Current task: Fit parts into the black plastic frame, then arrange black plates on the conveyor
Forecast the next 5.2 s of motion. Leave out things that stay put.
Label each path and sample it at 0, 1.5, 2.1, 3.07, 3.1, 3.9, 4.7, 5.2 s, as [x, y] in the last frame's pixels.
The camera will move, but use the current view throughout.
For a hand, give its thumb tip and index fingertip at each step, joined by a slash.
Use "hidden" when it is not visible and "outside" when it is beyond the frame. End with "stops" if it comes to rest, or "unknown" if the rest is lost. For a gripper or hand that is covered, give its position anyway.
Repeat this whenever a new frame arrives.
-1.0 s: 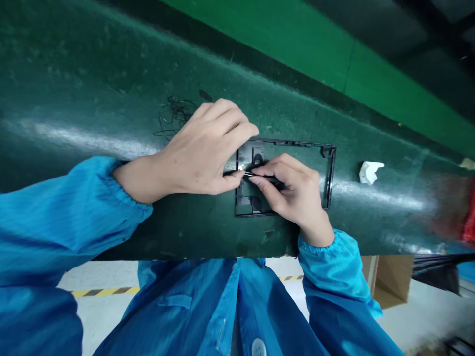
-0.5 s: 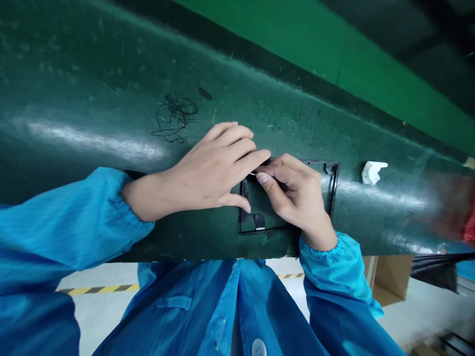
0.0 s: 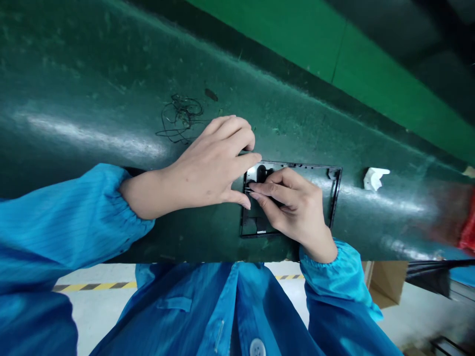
tweezers: [266, 196] [269, 190] [268, 195] [269, 189] [269, 189] [279, 183] [270, 185] [265, 201]
left hand: [254, 196]/[254, 163] [257, 199]/[256, 170] [256, 197]/[264, 171] [257, 196]/[262, 171] [257, 196]/[261, 171] [256, 199]/[263, 172] [256, 198]/[258, 171] [257, 200]/[255, 170]
right hand: [256, 195]/[249, 188] [257, 183]/[251, 191] [257, 193]/[250, 189] [258, 183]/[251, 184] [259, 183]/[251, 182] [270, 176]/[264, 171] [259, 185]/[252, 179] [255, 200]/[241, 194]

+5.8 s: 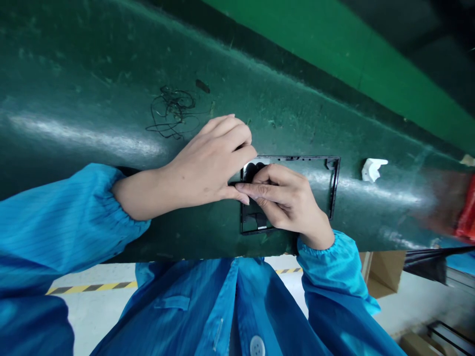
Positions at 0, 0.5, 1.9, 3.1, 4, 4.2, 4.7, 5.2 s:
tweezers: [261, 195] [267, 186] [267, 180] [268, 180] [275, 173] [280, 171] [284, 170] [278, 175]
left hand: [253, 197]/[249, 162] [251, 201]/[249, 163] [251, 191]/[256, 166] [251, 192]/[258, 168] [254, 195]/[259, 167] [253, 196]/[258, 167] [254, 186]/[255, 163] unknown
right hand: [255, 194]/[234, 191] [257, 185]/[251, 183] [256, 177]/[251, 178] [255, 174]/[249, 176] [262, 167]/[259, 169] [267, 163]/[264, 166] [270, 161]/[268, 165] [257, 173]/[257, 175]

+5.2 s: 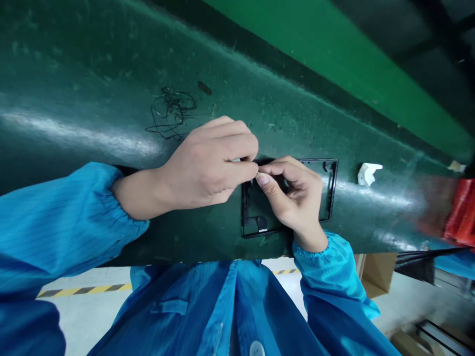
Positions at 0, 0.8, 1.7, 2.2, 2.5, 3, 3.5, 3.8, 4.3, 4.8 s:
tweezers: [278, 178] [280, 173] [266, 175] [266, 178] [266, 179] [266, 176] [270, 174] [278, 171] [293, 167] [305, 164]
right hand: [258, 176]/[256, 177] [268, 169]/[257, 163] [256, 175]/[254, 172] [255, 174]/[253, 176] [255, 172]/[253, 179] [254, 168]/[252, 173] [259, 167]/[258, 173] [264, 161]/[264, 169] [281, 154]/[279, 162] [297, 150]/[292, 159]

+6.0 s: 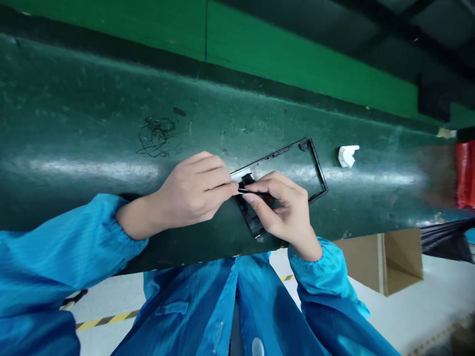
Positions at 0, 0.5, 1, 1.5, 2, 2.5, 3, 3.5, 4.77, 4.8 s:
black plastic frame: [278, 186] [277, 186] [279, 186] [281, 178] [282, 175] stops
tweezers: [259, 194] [264, 185] [254, 185] [257, 193] stops
left hand: [232, 192]/[232, 197] [206, 170]/[209, 180] [237, 196]/[229, 194] [239, 193]/[229, 200] [238, 193]/[231, 199] stops
right hand: [247, 196]/[244, 193] [256, 182]/[254, 181] [247, 181]/[243, 181] [250, 188]/[245, 188] [252, 188]/[245, 191] [251, 190]/[245, 188] [249, 188]/[243, 188] stops

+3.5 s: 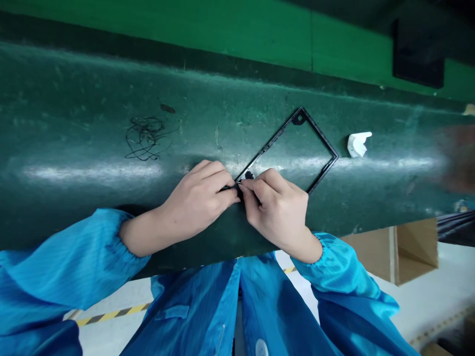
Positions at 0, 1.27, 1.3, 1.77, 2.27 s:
tweezers: [255, 193] [256, 190] [256, 190] [265, 184] [264, 182]
right hand: [248, 186]/[244, 186] [248, 186]/[242, 187] [248, 186]/[242, 187] [258, 177]/[254, 177] [256, 177]/[253, 175]

